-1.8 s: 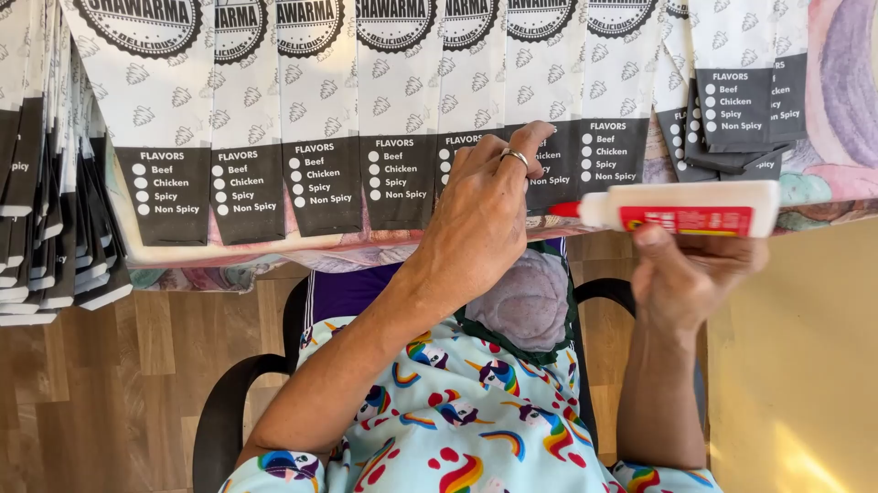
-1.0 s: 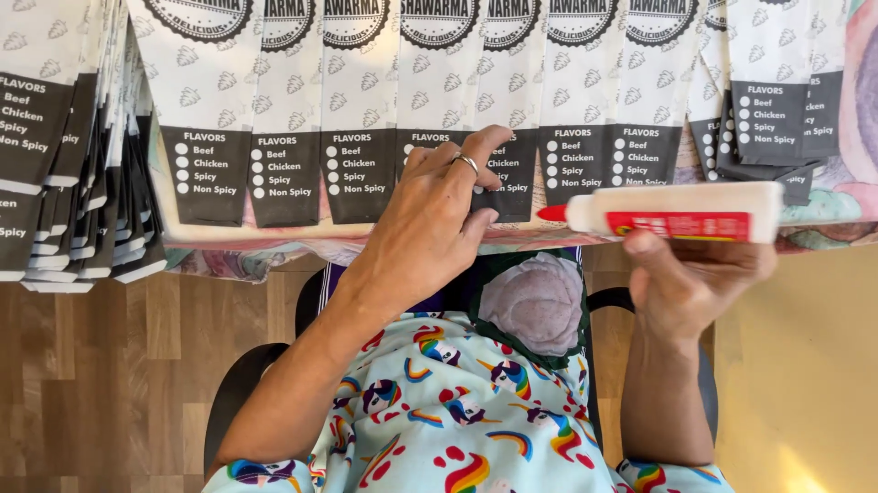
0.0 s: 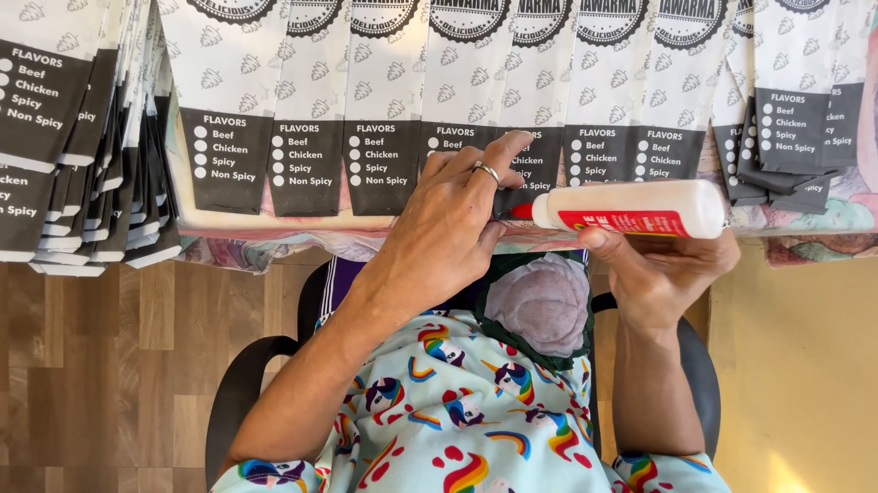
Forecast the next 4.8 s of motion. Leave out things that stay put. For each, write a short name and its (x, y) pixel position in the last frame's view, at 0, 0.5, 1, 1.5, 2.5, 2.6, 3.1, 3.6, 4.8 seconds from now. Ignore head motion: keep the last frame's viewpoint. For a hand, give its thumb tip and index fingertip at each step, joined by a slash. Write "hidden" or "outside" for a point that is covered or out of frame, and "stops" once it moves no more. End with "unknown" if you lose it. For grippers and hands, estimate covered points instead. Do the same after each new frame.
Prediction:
white glue bottle with red nozzle: (628, 210) (608, 200) (693, 208) (541, 197) (540, 202) (554, 205) (526, 198) (657, 197) (693, 197)
left hand: (490, 228)/(526, 135) (486, 226)/(526, 136) (454, 193)/(464, 121) (406, 225)/(439, 129) (404, 213)/(430, 131) (406, 210)/(430, 133) (391, 212)/(435, 128) (412, 195)/(437, 127) (372, 165)/(388, 102)
right hand: (588, 223)/(630, 236) (568, 219)/(603, 214) (655, 226)/(743, 212) (503, 220)/(538, 208) (498, 222)/(538, 206) (527, 227)/(618, 207) (490, 219)/(528, 194) (619, 212)/(694, 206) (670, 215)/(708, 207)

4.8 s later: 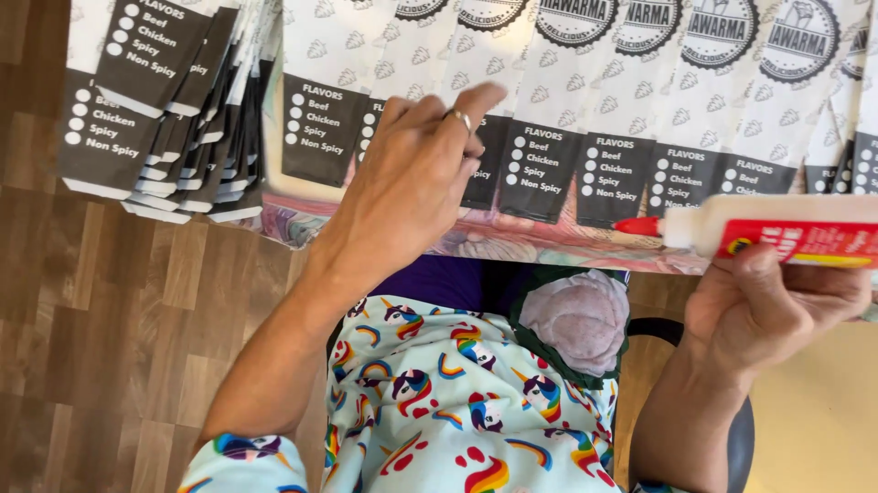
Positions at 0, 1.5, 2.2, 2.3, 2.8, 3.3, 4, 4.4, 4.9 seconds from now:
white glue bottle with red nozzle: (785, 230) (600, 191) (604, 195) (608, 195) (603, 189) (498, 167) (490, 164) (504, 166) (455, 163)
left hand: (464, 154)/(500, 93) (446, 204)/(448, 121) (410, 190)/(447, 116) (414, 188)/(448, 117) (410, 198)/(454, 122) (372, 200)/(345, 96) (352, 204)/(330, 102) (367, 198)/(329, 100) (338, 189)/(339, 104)
right hand: (758, 245)/(797, 243) (559, 208)/(607, 195) (568, 213)/(612, 209) (573, 215)/(619, 198) (564, 207)/(608, 180) (453, 192)/(490, 174) (451, 190)/(482, 161) (469, 187)/(506, 182) (415, 189)/(460, 167)

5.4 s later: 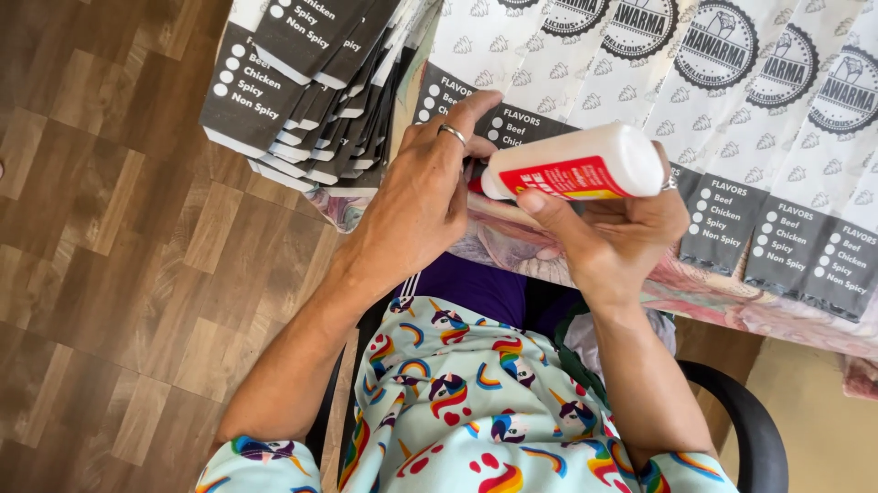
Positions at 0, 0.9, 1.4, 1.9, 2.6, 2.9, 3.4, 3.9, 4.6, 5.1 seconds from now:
white glue bottle with red nozzle: (572, 166) (531, 138) (560, 146) (560, 137) (555, 159) (500, 133) (589, 156) outside outside outside
left hand: (458, 180)/(495, 98) (391, 174)/(424, 67) (380, 179)/(413, 55) (403, 164)/(412, 58) (405, 165)/(409, 54) (388, 147)/(408, 49) (394, 153)/(424, 50) (442, 125)/(482, 73) (857, 291)/outside (831, 300)/(837, 290)
right hand: (529, 188)/(568, 172) (484, 166)/(528, 156) (511, 169)/(545, 167) (513, 159)/(539, 157) (509, 179)/(543, 167) (456, 159)/(495, 142) (544, 179)/(576, 173) outside outside outside

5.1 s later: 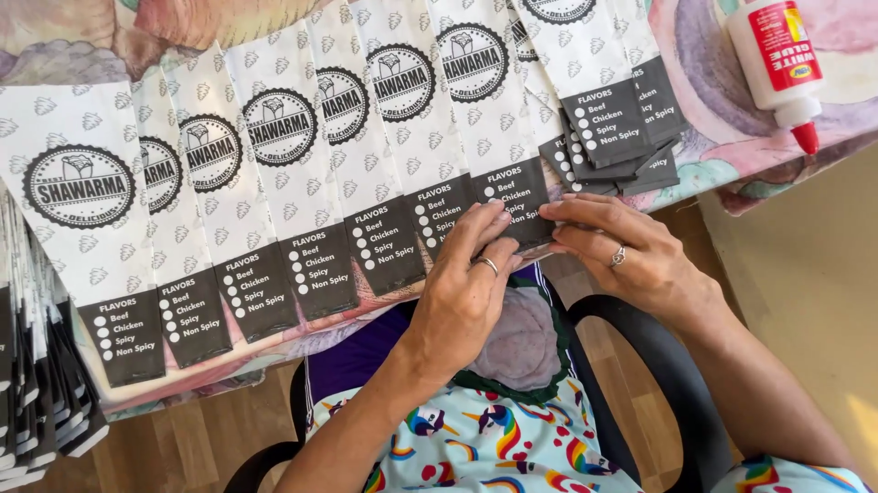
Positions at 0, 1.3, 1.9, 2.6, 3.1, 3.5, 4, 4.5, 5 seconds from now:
left hand: (517, 253)/(514, 242) (505, 241)/(503, 226) (515, 245)/(510, 218) (453, 281)/(446, 257) (453, 281)/(445, 279) (449, 263)/(438, 281) (439, 274)/(425, 274) (445, 267)/(426, 251) (438, 289)/(434, 280)
right hand: (546, 236)/(549, 237) (541, 215)/(554, 214) (533, 219)/(556, 209) (473, 266)/(471, 259) (477, 267)/(479, 267) (481, 253)/(495, 263) (479, 251)/(493, 250) (482, 251)/(488, 248) (480, 247)/(473, 237)

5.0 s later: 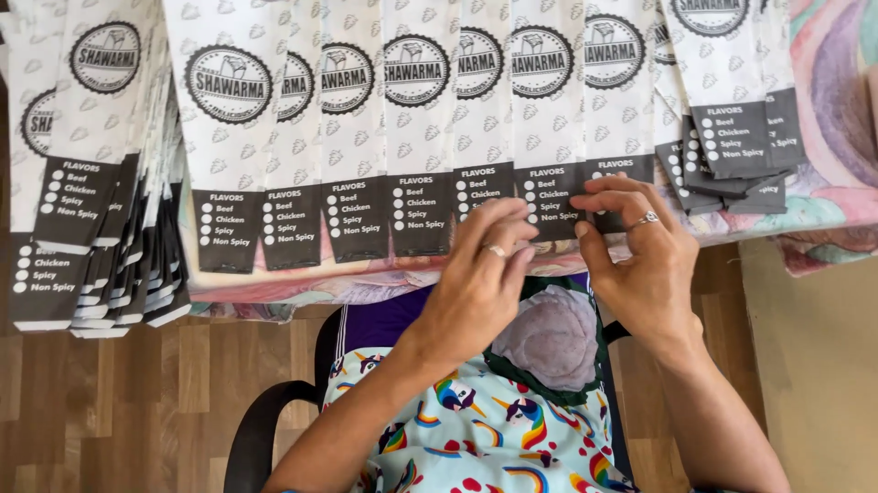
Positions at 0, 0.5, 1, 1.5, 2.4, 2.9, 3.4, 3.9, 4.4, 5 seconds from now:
left hand: (533, 248)/(535, 237) (477, 253)/(472, 241) (475, 241)/(460, 248) (467, 242)/(449, 222) (460, 248)/(474, 237) (407, 260)/(402, 246) (405, 252)/(400, 254) (394, 248)/(381, 240) (393, 239)/(385, 229) (347, 270)/(332, 257)
right hand: (580, 219)/(582, 205) (496, 244)/(498, 233) (498, 236)/(506, 242) (505, 230)/(514, 219) (515, 227)/(505, 217) (427, 256)/(429, 241) (431, 246)/(436, 249) (432, 237)/(440, 221) (445, 238)/(439, 225) (430, 237)/(412, 219)

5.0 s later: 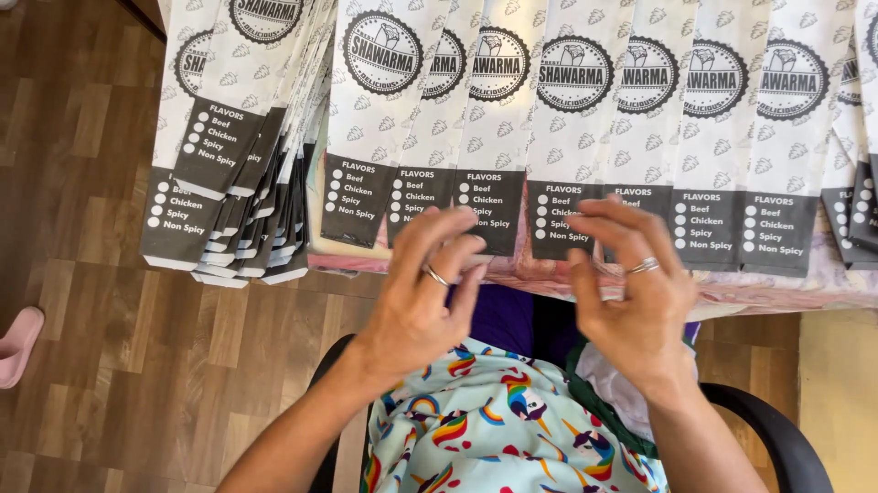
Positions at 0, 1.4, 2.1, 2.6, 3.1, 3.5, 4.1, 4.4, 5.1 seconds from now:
left hand: (482, 262)/(479, 247) (448, 239)/(456, 225) (430, 267)/(461, 221) (391, 256)/(376, 229) (373, 255)/(380, 237) (378, 245)/(380, 248) (388, 227)/(375, 209) (379, 226)/(383, 201) (345, 248)/(377, 204)
right hand: (582, 244)/(573, 222) (512, 248)/(508, 231) (510, 247)/(509, 231) (432, 260)/(427, 234) (417, 261)/(420, 249) (425, 249)/(423, 249) (440, 247)/(437, 235) (413, 239)/(434, 224) (438, 236)/(434, 231)

